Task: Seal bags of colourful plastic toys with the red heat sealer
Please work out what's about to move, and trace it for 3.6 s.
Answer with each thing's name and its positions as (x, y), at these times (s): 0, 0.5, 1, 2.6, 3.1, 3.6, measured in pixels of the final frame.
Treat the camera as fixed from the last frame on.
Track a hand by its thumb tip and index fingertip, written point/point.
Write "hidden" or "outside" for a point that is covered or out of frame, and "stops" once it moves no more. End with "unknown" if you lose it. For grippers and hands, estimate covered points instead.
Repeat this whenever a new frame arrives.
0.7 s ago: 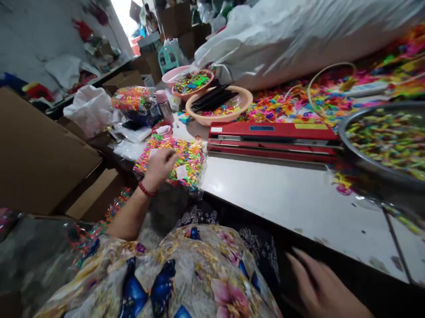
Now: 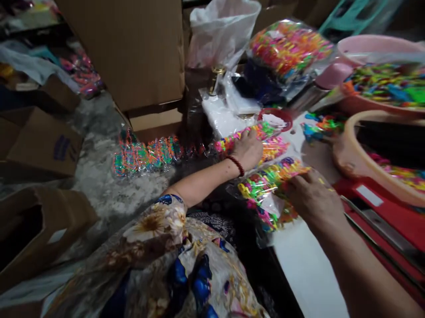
clear bag of yellow and green toys: (272, 194) (269, 194) (280, 199) hidden outside outside
clear bag of pink, orange and green toys: (259, 143) (256, 145) (264, 154) hidden hidden hidden
right hand: (289, 185)/(288, 187) (288, 191)/(290, 179) (298, 192)/(288, 186) unknown

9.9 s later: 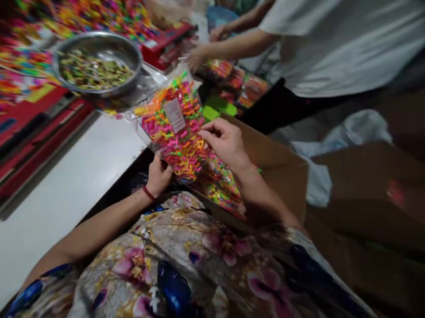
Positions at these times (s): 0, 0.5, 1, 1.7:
labelled bag of orange and pink toys: (173, 125) (220, 171) (218, 180) (206, 173)
left hand: (176, 163)/(171, 155) (212, 188)/(213, 180) (197, 175)/(198, 173) (129, 196)/(128, 195)
right hand: (199, 133)/(201, 134) (230, 168)/(231, 171) (216, 176)/(213, 177) (199, 146)/(197, 149)

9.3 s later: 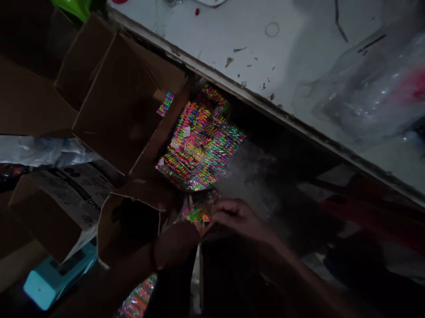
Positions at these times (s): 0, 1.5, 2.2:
left hand: (196, 239)/(201, 239) (198, 231)/(192, 213) (204, 235)/(211, 228)
right hand: (205, 209)/(208, 214) (219, 208)/(212, 202) (210, 236)/(202, 230)

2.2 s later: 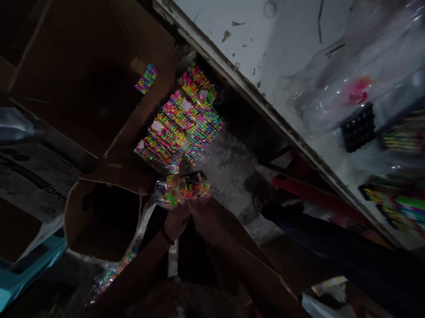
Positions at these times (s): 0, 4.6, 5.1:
clear bag of orange and green toys: (185, 190) outside outside
left hand: (185, 213)/(191, 206) outside outside

